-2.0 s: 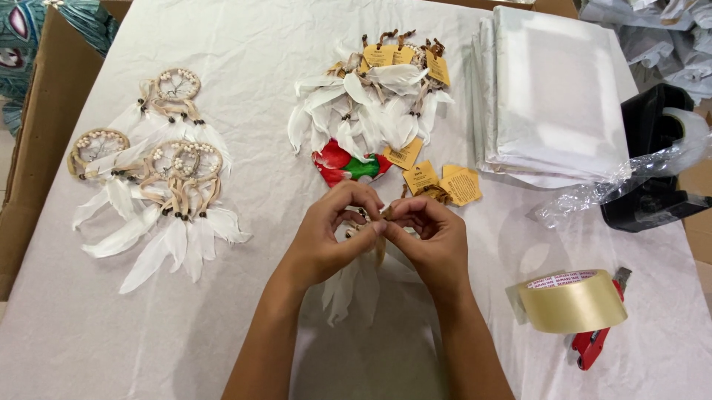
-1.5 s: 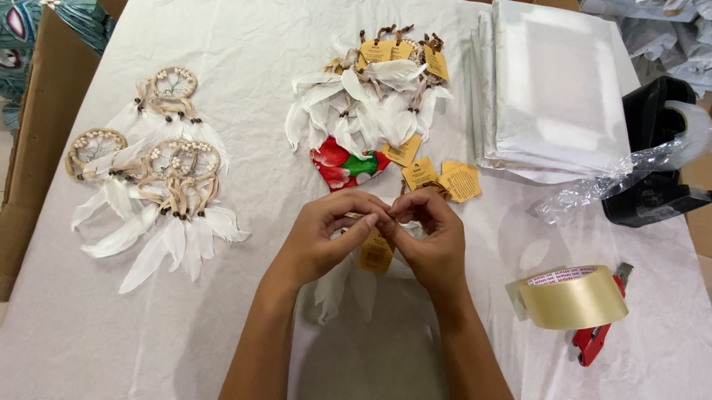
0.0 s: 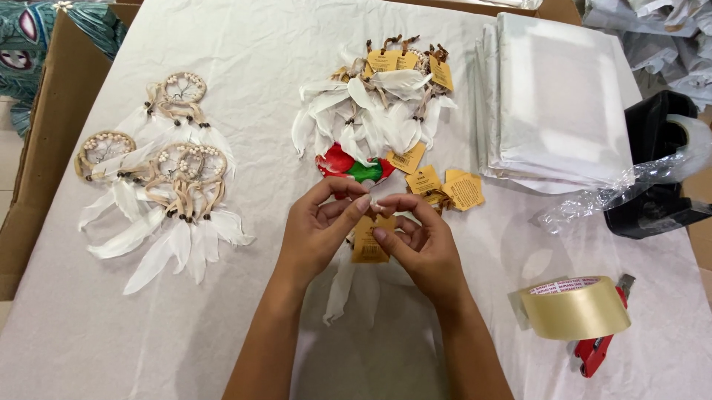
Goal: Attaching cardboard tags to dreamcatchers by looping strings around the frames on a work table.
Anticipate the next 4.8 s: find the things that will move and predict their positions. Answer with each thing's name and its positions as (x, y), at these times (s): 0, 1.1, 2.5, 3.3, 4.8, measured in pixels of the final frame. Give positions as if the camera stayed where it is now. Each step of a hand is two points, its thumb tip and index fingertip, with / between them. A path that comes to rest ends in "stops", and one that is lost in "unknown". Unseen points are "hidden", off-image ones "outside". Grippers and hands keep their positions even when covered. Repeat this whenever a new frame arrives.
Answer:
white feather dreamcatcher: (354, 264) (349, 270) (350, 283) (359, 267) (375, 268)
yellow cardboard tag with string: (372, 239) (370, 241) (353, 260) (378, 237) (397, 232)
left hand: (371, 199)/(368, 186) (359, 198)/(356, 183) (304, 171)/(304, 162) (365, 211)/(375, 195) (371, 238)/(373, 227)
right hand: (373, 230)/(380, 201) (366, 241)/(367, 200) (350, 266)/(345, 230) (377, 224)/(382, 207) (394, 217)/(394, 207)

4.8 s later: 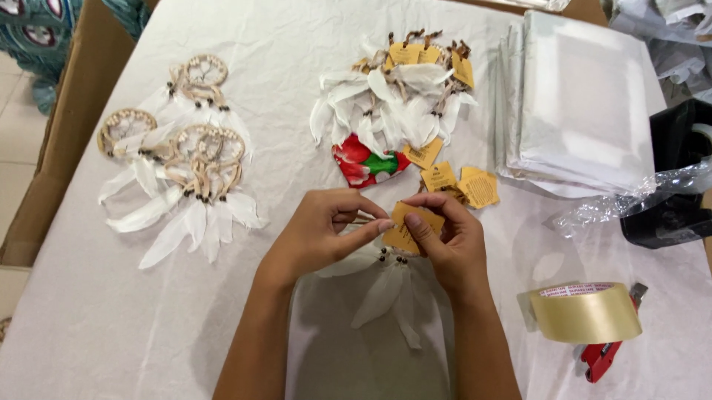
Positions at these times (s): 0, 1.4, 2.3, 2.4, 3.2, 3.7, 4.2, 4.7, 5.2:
white feather dreamcatcher: (389, 261) (399, 251) (381, 246) (378, 246) (336, 221) (355, 236) (365, 260) (376, 300) (434, 218)
yellow cardboard tag with string: (414, 227) (417, 220) (393, 209) (392, 210) (326, 174) (380, 195) (386, 220) (411, 287) (449, 185)
left hand: (389, 230)/(391, 220) (388, 227)/(387, 218) (376, 178)/(382, 176) (377, 176)/(380, 176) (296, 143)/(304, 142) (371, 168)/(371, 168) (380, 179)/(382, 178) (308, 158)/(312, 147) (414, 190)/(434, 191)
right hand: (411, 211)/(411, 201) (414, 206)/(407, 207) (392, 219)/(388, 202) (388, 222)/(387, 205) (364, 252)/(358, 250) (389, 213)/(403, 194) (379, 225)/(386, 222) (419, 290)/(414, 283) (451, 194)/(453, 186)

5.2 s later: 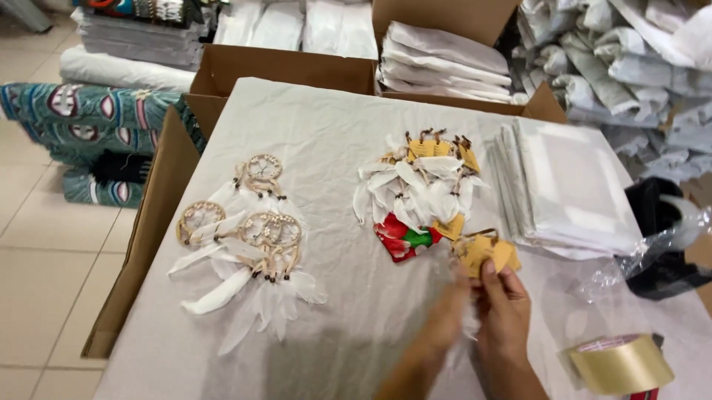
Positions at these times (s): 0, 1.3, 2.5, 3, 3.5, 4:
white feather dreamcatcher: (469, 287) (462, 207) (435, 177) stops
yellow cardboard tag with string: (481, 257) (493, 168) (435, 147) stops
white feather dreamcatcher: (276, 261) (276, 261) (276, 261) (277, 254) (293, 245) (334, 244)
left hand: (458, 264)/(472, 263) (416, 275)/(424, 273) (340, 238)/(352, 235) (286, 245)/(270, 229) (306, 239)/(285, 233) (339, 229)/(331, 220)
right hand: (486, 265)/(484, 258) (494, 180)/(494, 180) (510, 245)/(501, 247) (467, 241)/(463, 261) stops

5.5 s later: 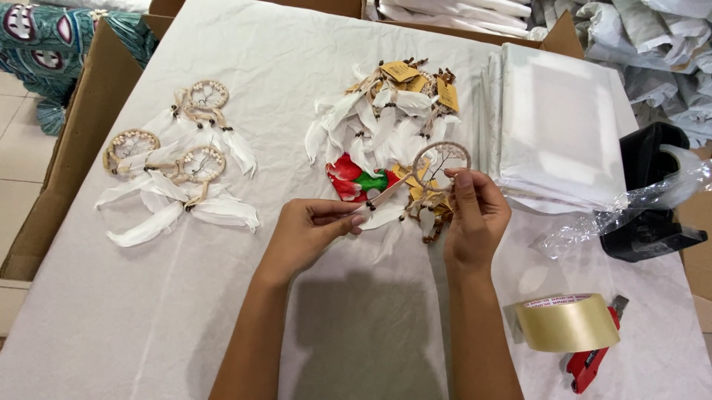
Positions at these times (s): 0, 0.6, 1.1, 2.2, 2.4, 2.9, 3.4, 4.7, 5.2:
white feather dreamcatcher: (423, 193) (410, 196) (387, 203) (412, 198) (408, 198) (380, 202) (349, 202) (345, 220) (363, 221)
left hand: (363, 222)/(361, 204) (353, 193)/(347, 186) (381, 212)/(379, 200) (384, 222)/(380, 217) (387, 227)/(389, 211) (363, 199)/(365, 179) (357, 188)/(353, 188) (340, 184)/(348, 184) (371, 199)/(371, 203)
right hand: (464, 173)/(454, 174) (445, 177)/(438, 181) (409, 186)/(400, 191) (446, 182)/(437, 189) (442, 182)/(432, 189) (405, 187)/(400, 198) (361, 211)/(351, 222) (462, 179)/(458, 178) (417, 201)/(440, 182)

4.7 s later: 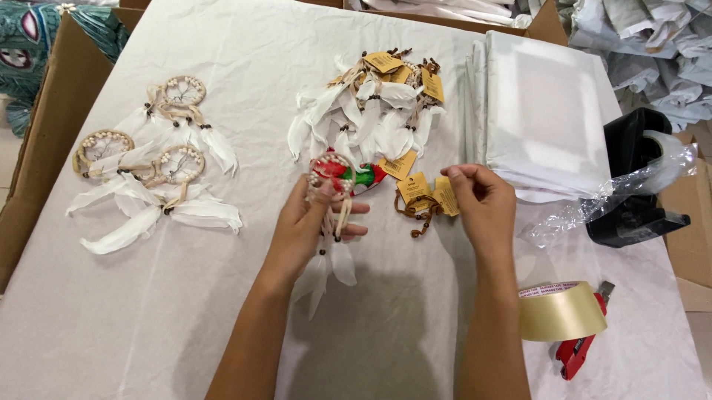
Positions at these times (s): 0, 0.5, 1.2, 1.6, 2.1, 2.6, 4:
white feather dreamcatcher: (332, 217) (350, 218) (353, 223) stops
left hand: (324, 180)/(333, 179) (356, 195)/(357, 198) (371, 198)/(371, 205) (373, 199)/(373, 204) (371, 199)/(370, 206) stops
right hand: (449, 170)/(445, 170) (404, 195)/(428, 174) (395, 201)/(424, 185) (397, 208)/(425, 187) (395, 205)/(418, 180) (399, 208)/(422, 194) (395, 194)/(398, 196)

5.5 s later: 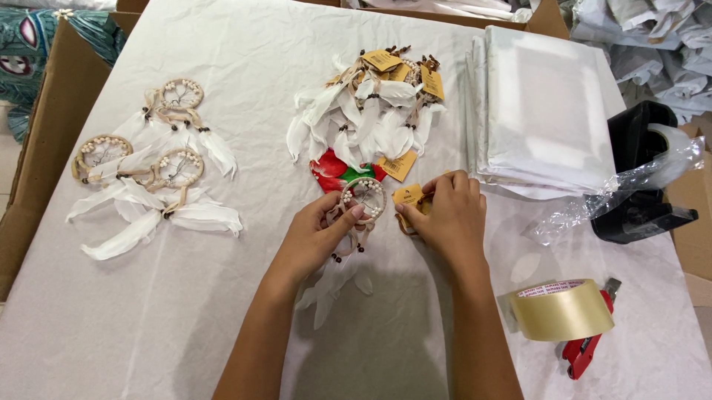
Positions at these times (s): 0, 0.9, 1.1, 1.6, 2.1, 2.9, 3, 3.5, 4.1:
white feather dreamcatcher: (355, 227) (356, 227) (354, 227) (351, 232) (349, 235) (350, 239) (351, 239) (358, 253) (356, 269)
yellow cardboard tag with string: (408, 197) (422, 194) (423, 189) (382, 210) (378, 222) (380, 226) (380, 225) (390, 223) (371, 233)
left hand: (372, 205)/(369, 213) (370, 207)/(369, 215) (365, 208)/(365, 211) (369, 212)/(371, 193) (372, 205)/(371, 202) (367, 216)/(365, 214) (367, 219)/(369, 214) (361, 254)/(368, 249) (347, 237)/(354, 221)
right hand: (402, 210)/(428, 197) (407, 195)/(415, 170) (409, 179)/(414, 170) (384, 194)/(392, 180) (371, 205)/(375, 189) (373, 210)/(377, 197) (374, 207)/(377, 197) (385, 204)/(387, 194) (374, 223)/(377, 209)

